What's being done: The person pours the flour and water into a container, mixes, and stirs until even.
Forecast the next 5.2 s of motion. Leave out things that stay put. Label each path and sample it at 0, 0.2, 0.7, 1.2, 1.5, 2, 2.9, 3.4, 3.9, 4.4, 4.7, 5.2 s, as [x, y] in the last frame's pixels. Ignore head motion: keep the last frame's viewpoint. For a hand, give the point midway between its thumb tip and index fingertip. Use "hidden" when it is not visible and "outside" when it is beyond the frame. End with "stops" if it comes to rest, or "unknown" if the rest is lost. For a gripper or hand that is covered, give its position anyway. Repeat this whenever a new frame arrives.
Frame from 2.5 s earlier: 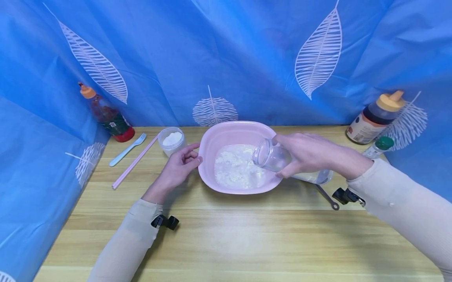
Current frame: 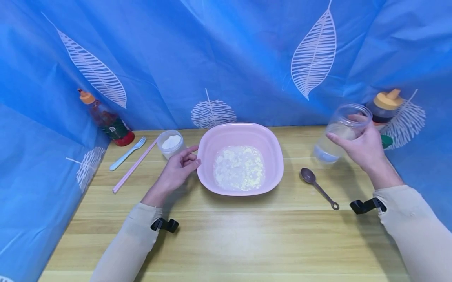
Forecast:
brown long-handled spoon: [319, 188] [319, 188] [319, 188] [319, 188] [319, 188] [319, 188] [317, 189] [325, 174] [305, 159] [266, 167] [255, 173] [250, 159]
right hand: [342, 124] [347, 123] [352, 121] [350, 131] [355, 144] [340, 189] [331, 204] [338, 189] [322, 171] [279, 164] [262, 171] [256, 159]

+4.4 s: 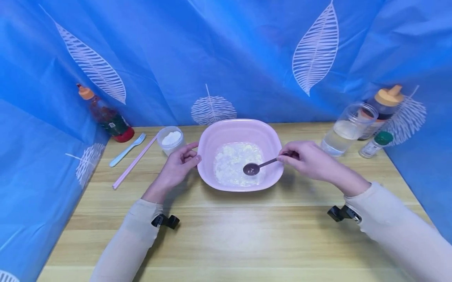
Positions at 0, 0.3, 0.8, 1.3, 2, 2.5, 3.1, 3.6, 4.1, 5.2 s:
brown long-handled spoon: [268, 163] [256, 169] [251, 156] [261, 149] [242, 161] [253, 143] [247, 143] [242, 165] [265, 162] [267, 147]
right hand: [280, 161] [263, 167] [257, 155] [263, 149] [246, 160] [256, 142] [250, 143] [250, 162] [270, 157] [275, 141]

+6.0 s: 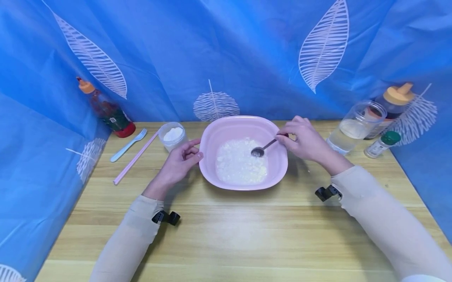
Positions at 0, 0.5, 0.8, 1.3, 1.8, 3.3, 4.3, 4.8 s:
brown long-handled spoon: [270, 144] [247, 157] [254, 144] [274, 157] [245, 161] [267, 146] [262, 143] [260, 163]
right hand: [277, 139] [256, 153] [260, 142] [281, 153] [254, 159] [275, 146] [267, 144] [267, 160]

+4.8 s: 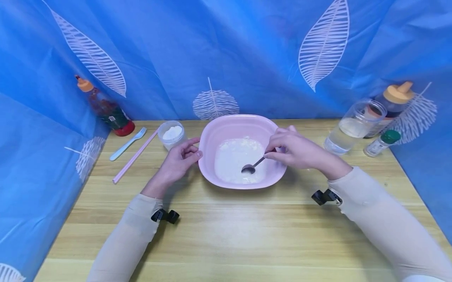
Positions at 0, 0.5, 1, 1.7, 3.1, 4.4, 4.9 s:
brown long-handled spoon: [260, 161] [242, 153] [269, 145] [255, 146] [265, 154] [242, 162] [264, 140]
right hand: [266, 159] [249, 153] [274, 143] [263, 145] [273, 150] [253, 158] [271, 141]

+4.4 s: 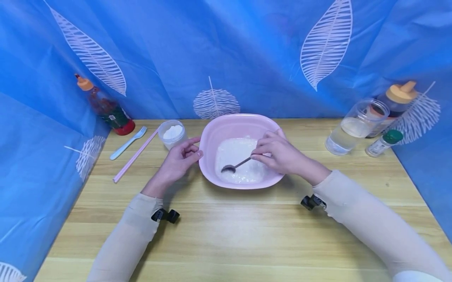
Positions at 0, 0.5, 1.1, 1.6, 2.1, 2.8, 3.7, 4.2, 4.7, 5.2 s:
brown long-handled spoon: [243, 162] [266, 140] [256, 162] [251, 144] [257, 161] [269, 141] [250, 141] [258, 136] [271, 140] [266, 139]
right hand: [254, 158] [272, 140] [263, 159] [259, 146] [266, 157] [274, 142] [255, 143] [263, 138] [278, 142] [274, 142]

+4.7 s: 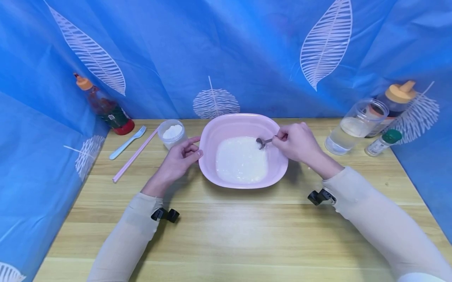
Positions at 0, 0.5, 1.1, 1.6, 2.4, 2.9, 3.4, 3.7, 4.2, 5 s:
brown long-handled spoon: [271, 140] [266, 139] [274, 156] [271, 142] [264, 139] [246, 165] [263, 138] [270, 155] [270, 136] [275, 139]
right hand: [278, 142] [274, 142] [281, 157] [278, 143] [272, 138] [258, 159] [271, 139] [280, 151] [277, 137] [283, 140]

